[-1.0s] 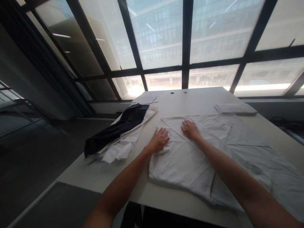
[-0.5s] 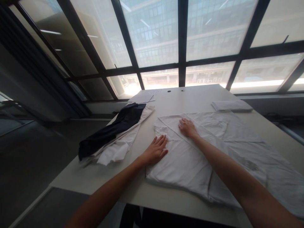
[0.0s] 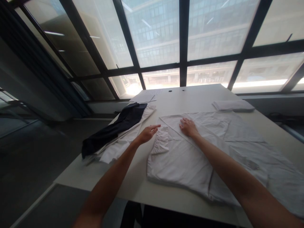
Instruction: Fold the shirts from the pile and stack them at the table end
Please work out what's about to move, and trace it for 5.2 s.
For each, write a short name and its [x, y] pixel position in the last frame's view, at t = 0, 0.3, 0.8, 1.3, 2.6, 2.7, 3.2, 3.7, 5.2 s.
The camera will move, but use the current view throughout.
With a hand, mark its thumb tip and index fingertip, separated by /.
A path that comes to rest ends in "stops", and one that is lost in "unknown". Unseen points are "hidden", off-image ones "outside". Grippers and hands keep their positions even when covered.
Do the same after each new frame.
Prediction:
left hand: [159, 129]/[162, 127] [168, 130]/[166, 125] [172, 136]/[171, 128] [171, 134]/[171, 128] [166, 129]/[166, 125] [164, 128]/[163, 123] [168, 134]/[167, 127] [170, 135]/[169, 128] [168, 133]/[170, 128]

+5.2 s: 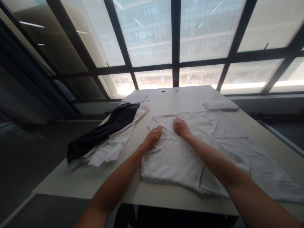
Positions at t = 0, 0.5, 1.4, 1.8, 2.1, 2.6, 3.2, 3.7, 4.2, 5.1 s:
white shirt: [201, 154] [201, 152] [201, 152] [202, 152] [201, 153] [199, 151] [202, 150] [201, 150] [203, 150] [197, 137]
left hand: [161, 132]/[163, 127] [150, 129]/[154, 125] [158, 133]/[161, 128] [158, 133]/[161, 127] [159, 133]/[161, 127] [168, 140]/[169, 132] [167, 156]/[172, 144] [155, 180]/[164, 175] [154, 175]/[162, 174] [157, 143]/[156, 143]
right hand: [174, 124]/[174, 120] [147, 156]/[143, 147] [142, 174]/[140, 155] [148, 158]/[144, 147] [154, 173]/[149, 156] [192, 161]/[187, 144] [241, 177]/[235, 158] [282, 197]/[264, 182] [292, 183]/[284, 181] [244, 136]/[250, 141]

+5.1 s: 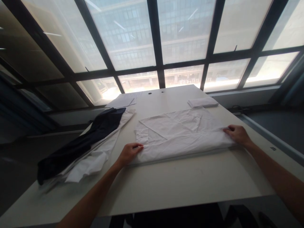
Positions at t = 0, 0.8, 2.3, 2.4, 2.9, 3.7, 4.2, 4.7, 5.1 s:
white shirt: [183, 135] [181, 136] [180, 136] [179, 136] [178, 135] [180, 135] [182, 141] [180, 143] [180, 137]
left hand: [143, 147]/[143, 147] [143, 147]/[142, 147] [178, 149]/[180, 140] [178, 149]/[180, 140] [179, 150]/[180, 140] [176, 143]/[176, 137] [177, 165]/[176, 168] [177, 171]/[176, 175] [173, 151]/[172, 153]
right hand: [223, 128]/[228, 132] [226, 129]/[228, 126] [214, 132]/[216, 126] [219, 131]/[220, 125] [207, 131]/[205, 129] [208, 137]/[209, 136] [238, 167]/[232, 168] [243, 167]/[218, 153] [224, 143]/[217, 142]

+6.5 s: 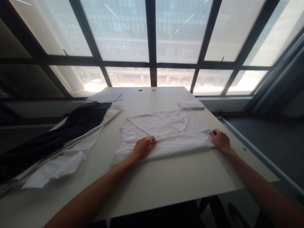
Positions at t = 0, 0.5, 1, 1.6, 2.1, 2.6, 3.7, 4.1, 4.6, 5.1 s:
left hand: [156, 140]/[154, 143] [159, 141]/[162, 136] unknown
right hand: [211, 133]/[212, 134] [205, 131]/[205, 127] [189, 137]/[190, 130] [206, 135]/[207, 130] [205, 136]/[207, 130] [205, 133]/[202, 128] [190, 149]/[188, 139] [197, 143]/[198, 135] [201, 141]/[202, 134] [202, 142]/[203, 135]

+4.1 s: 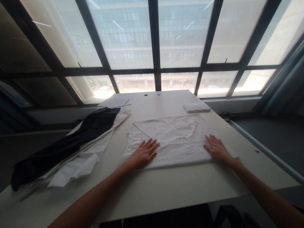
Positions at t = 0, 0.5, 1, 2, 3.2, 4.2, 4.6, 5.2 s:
white shirt: [175, 142] [175, 142] [175, 142] [174, 143] [172, 149] [175, 148] stops
left hand: [156, 153]/[160, 144] [143, 141]/[144, 134] [141, 142]/[141, 136] [140, 145]/[141, 137] [140, 126]/[140, 124] [135, 129]/[137, 128] [135, 139]/[139, 139] [135, 143]/[139, 141]
right hand: [206, 145]/[206, 137] [209, 143]/[210, 136] [210, 143]/[210, 137] [205, 146]/[201, 139] [194, 117]/[189, 115] [203, 122]/[202, 123] [206, 130]/[204, 130] [209, 135]/[207, 136]

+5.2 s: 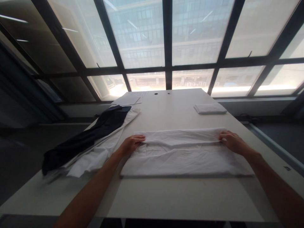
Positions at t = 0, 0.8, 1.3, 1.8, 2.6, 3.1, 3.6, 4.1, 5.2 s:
left hand: [143, 143]/[146, 140] [169, 137]/[171, 131] [168, 138]/[171, 133] [168, 138]/[171, 133] [145, 136]/[145, 131] [136, 132]/[137, 128] [135, 134]/[135, 129] [140, 135]/[141, 132] [141, 140]/[147, 134]
right hand: [223, 141]/[220, 142] [179, 136]/[178, 128] [210, 126]/[210, 121] [188, 130]/[188, 123] [205, 129]/[205, 124] [206, 129]/[208, 124] [224, 130]/[227, 134] [222, 134]/[227, 137] [226, 136]/[227, 137]

